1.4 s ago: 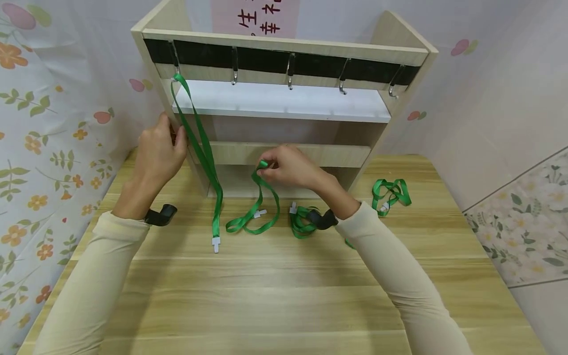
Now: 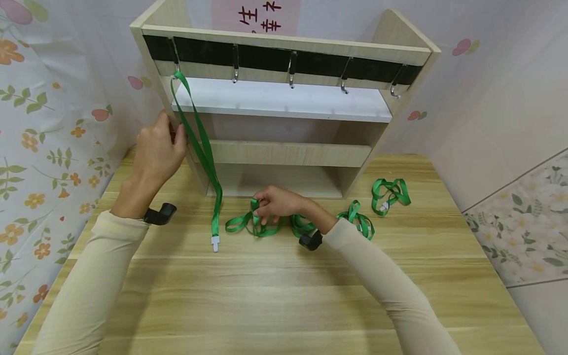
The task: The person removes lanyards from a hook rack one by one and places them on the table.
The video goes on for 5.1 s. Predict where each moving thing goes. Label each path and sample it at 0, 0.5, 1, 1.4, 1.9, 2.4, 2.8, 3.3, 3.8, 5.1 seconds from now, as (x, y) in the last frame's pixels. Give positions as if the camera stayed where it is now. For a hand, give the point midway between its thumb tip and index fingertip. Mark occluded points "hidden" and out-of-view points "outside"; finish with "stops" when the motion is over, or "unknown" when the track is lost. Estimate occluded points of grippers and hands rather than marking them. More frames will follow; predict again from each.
green lanyard with white clip: (252, 222) (250, 220) (238, 207) (243, 210) (246, 216) (250, 221) stops
right hand: (259, 214) (249, 207) (234, 187) (236, 183) (242, 206) (252, 208) (257, 193) (228, 147) (180, 104) unknown

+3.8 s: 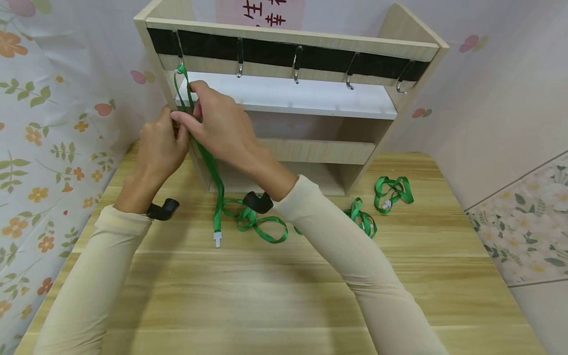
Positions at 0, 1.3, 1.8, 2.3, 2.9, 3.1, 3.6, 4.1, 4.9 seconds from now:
green lanyard with white clip: (208, 158) hidden hidden (178, 228) (224, 231) (210, 231) (207, 247) (211, 255) (217, 262)

